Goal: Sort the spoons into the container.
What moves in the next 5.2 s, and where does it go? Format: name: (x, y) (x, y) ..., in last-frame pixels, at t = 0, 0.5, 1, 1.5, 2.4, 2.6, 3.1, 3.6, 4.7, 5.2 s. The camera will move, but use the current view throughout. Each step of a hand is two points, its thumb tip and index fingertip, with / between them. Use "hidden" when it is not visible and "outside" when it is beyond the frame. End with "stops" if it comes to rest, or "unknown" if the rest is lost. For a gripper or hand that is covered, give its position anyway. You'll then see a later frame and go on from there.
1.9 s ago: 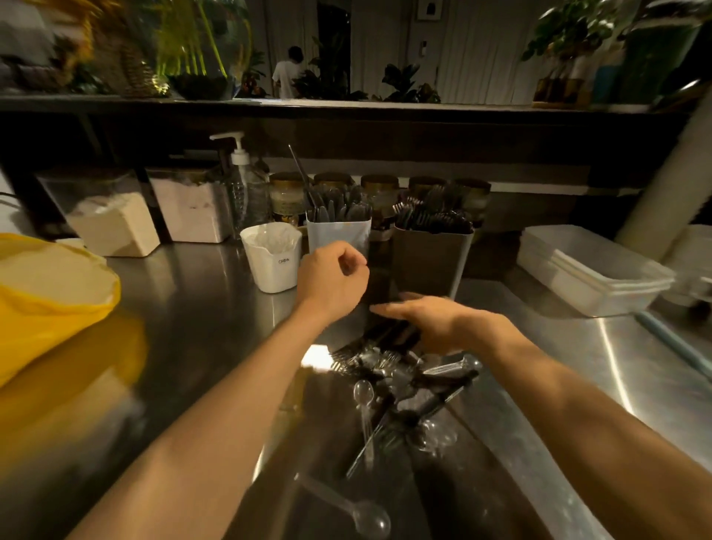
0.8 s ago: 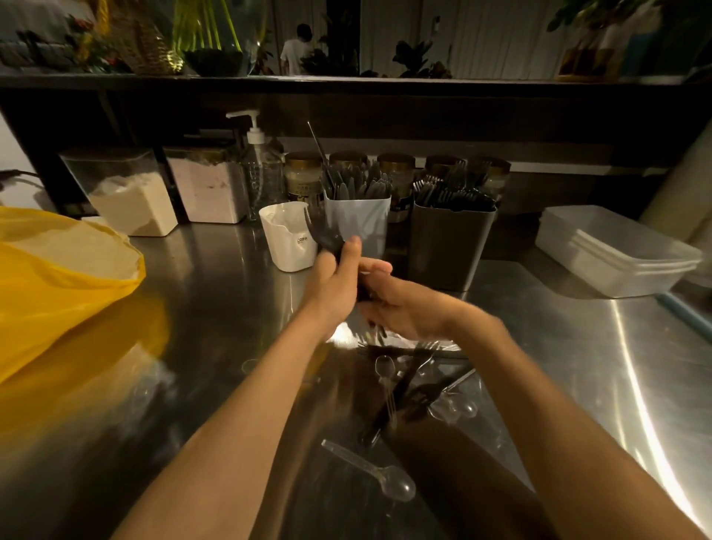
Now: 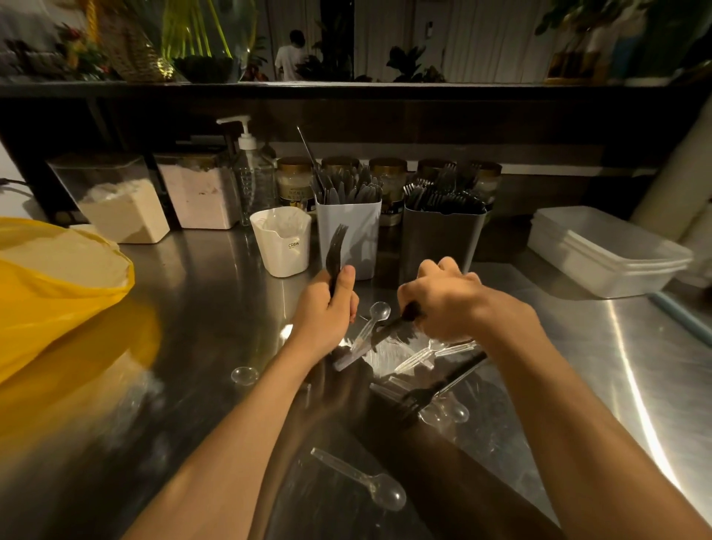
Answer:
bunch of black plastic forks: (335, 273) (339, 275) (365, 288) (310, 261) (334, 277) (332, 276) (357, 281) (409, 251) (463, 145) (451, 174)
black plastic fork: (444, 385) (444, 385) (444, 385) (444, 385) (436, 392) (443, 376) (396, 264) hidden hidden hidden
left hand: (348, 264)/(351, 305) (361, 270)/(355, 305) (385, 290)/(385, 313) (323, 248)/(341, 268) (351, 272)/(363, 284) (347, 269)/(358, 288) (376, 277)/(384, 303) (430, 288)/(427, 288) (442, 216)/(425, 178) (443, 216)/(414, 151)
right hand: (416, 316)/(399, 312) (430, 321)/(406, 321) (387, 293)/(374, 256) (433, 237)/(432, 234) (465, 388)/(444, 379) (450, 376)/(438, 376) (384, 289)/(389, 293) (385, 266)/(392, 261) (450, 135)/(459, 143) (413, 170)/(436, 168)

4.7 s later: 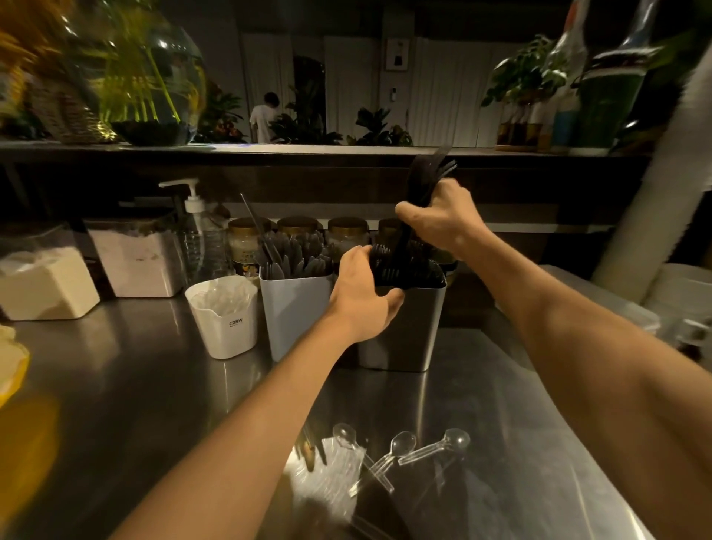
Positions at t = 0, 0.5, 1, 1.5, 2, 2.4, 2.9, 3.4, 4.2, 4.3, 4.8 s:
bunch of black plastic forks: (417, 214) (406, 244) (401, 258) stops
bunch of clear plastic spoons: (387, 460) (387, 460) (387, 460) (387, 460) (367, 490) (398, 452) (364, 416) (338, 362) (298, 371) (292, 369) (314, 377)
left hand: (399, 291)/(378, 248) (399, 291)/(365, 221) (401, 295)/(379, 241) (350, 331)/(356, 321) outside/(378, 537) (363, 499)/(365, 508) (332, 437)/(339, 440) (318, 399)/(329, 427) (287, 412)/(295, 436) (283, 408)/(293, 433) (292, 412)/(307, 413)
right hand: (401, 207)/(411, 214) (361, 246)/(390, 238) (376, 228)/(375, 215) (373, 404)/(387, 404) outside/(372, 538) (428, 430)/(432, 434) (428, 453)/(417, 426) (407, 442)/(399, 444) (366, 449)/(369, 447) (373, 444)/(371, 438) (341, 447)/(365, 423)

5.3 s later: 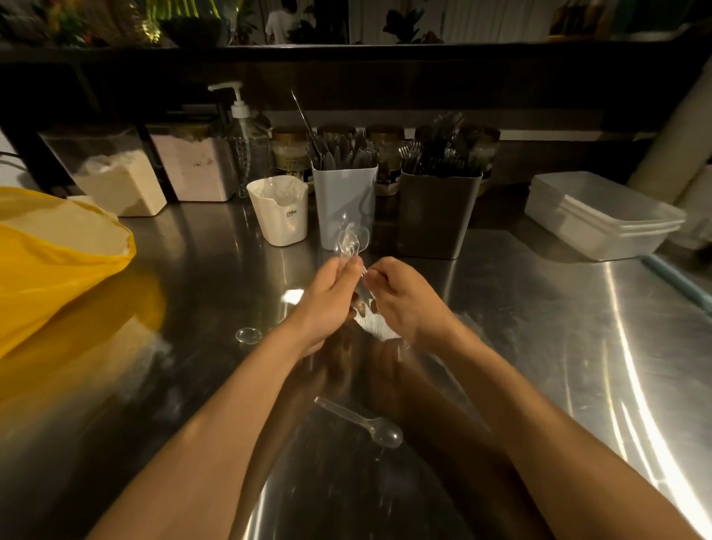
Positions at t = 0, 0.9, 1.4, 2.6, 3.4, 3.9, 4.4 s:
bunch of clear plastic spoons: (350, 246) (313, 245) (352, 265) (287, 237) (335, 253) (347, 256) (322, 260)
clear plastic spoon: (365, 423) (350, 289) (365, 268) hidden hidden hidden hidden
left hand: (358, 257)/(365, 274) (324, 257)/(331, 276) (354, 277)/(359, 293) (297, 256)/(308, 266) (340, 267)/(355, 273) (361, 282)/(366, 270) (347, 262)/(332, 253)
right hand: (365, 269)/(366, 287) (354, 334)/(373, 344) (361, 281)/(371, 281) (371, 309)/(374, 298) (347, 292)/(351, 302) (331, 244)/(336, 258) (305, 263)/(317, 262)

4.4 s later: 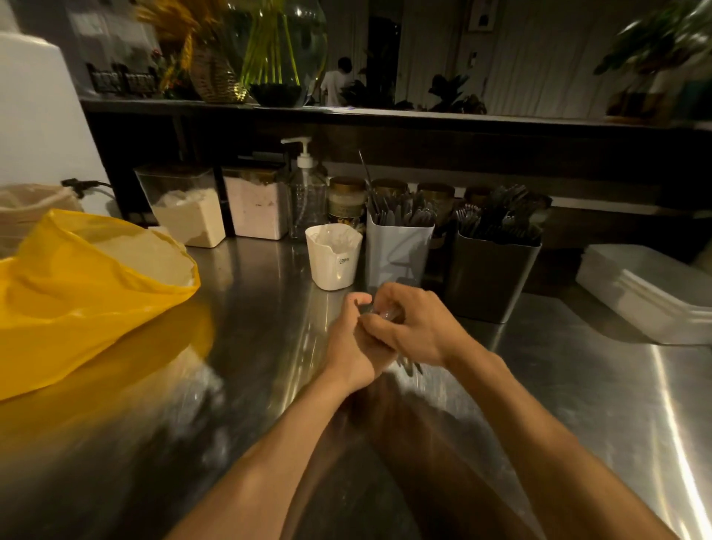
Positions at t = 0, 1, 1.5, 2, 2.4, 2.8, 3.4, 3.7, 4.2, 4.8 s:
bunch of clear plastic spoons: (384, 316) (337, 233) (333, 241) stops
left hand: (403, 318)/(386, 306) (346, 267)/(307, 235) (345, 274)/(313, 242) (336, 268)/(309, 242) (336, 268)/(309, 243) (333, 271)/(313, 246) (334, 272)/(311, 247) (323, 262)/(299, 243) (332, 209)/(336, 216) (320, 240)/(324, 240)
right hand: (364, 315)/(374, 315) (332, 216)/(338, 209) (309, 219)/(319, 223) (312, 217)/(322, 229) (321, 231)/(328, 238) (341, 202)/(337, 209) (345, 254)/(349, 242) (354, 248)/(353, 244) (341, 236)/(340, 237) (334, 241)/(330, 238)

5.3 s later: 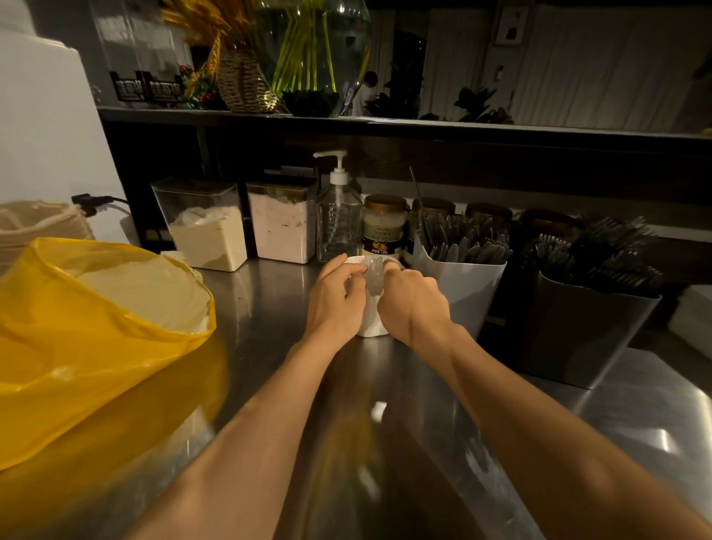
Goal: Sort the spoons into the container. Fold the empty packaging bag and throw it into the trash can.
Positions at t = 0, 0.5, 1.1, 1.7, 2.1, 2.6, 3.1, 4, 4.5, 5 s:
yellow packaging bag: (91, 338) (91, 338) (11, 382) (431, 495) (502, 476) outside (454, 539) outside outside (558, 468)
left hand: (355, 275)/(366, 268) (337, 280)/(329, 257) (215, 388)/(229, 363) outside (394, 329)/(396, 300) (391, 514)/(389, 477) (314, 405)/(294, 354) (411, 535)/(397, 411) (406, 470)/(358, 406) (364, 445)/(390, 422)
right hand: (395, 289)/(391, 261) (398, 287)/(407, 225) (382, 381)/(382, 395) (547, 420)/(534, 404) (619, 406)/(589, 386) (482, 392)/(474, 354) (477, 492)/(455, 446) (517, 424)/(520, 420) (595, 497)/(542, 408) (656, 520)/(616, 476)

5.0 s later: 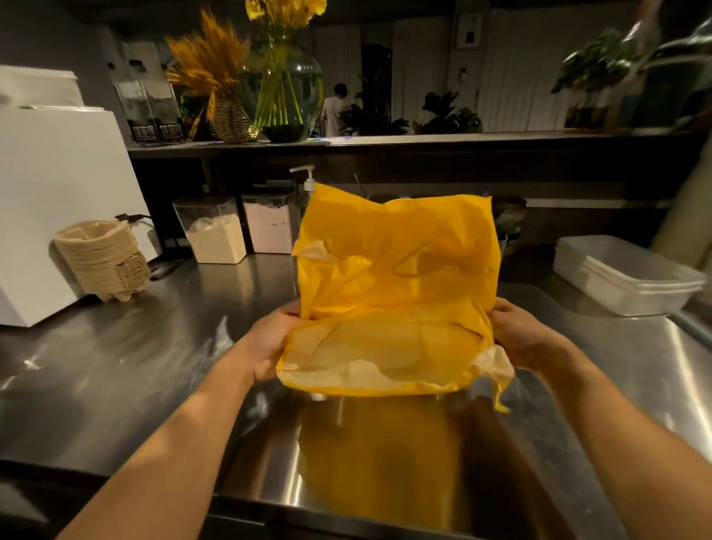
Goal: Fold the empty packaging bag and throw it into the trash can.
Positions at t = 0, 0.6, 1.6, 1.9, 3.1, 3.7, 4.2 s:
yellow packaging bag: (395, 295) (405, 376) (458, 287) (516, 324) outside outside outside
left hand: (324, 319)/(336, 306) (334, 339)/(342, 322) (435, 276)/(424, 284) (415, 266)/(451, 301) outside outside outside
right hand: (448, 321)/(448, 318) (467, 328)/(461, 332) (507, 283)/(487, 260) (703, 378)/(600, 326) outside outside outside

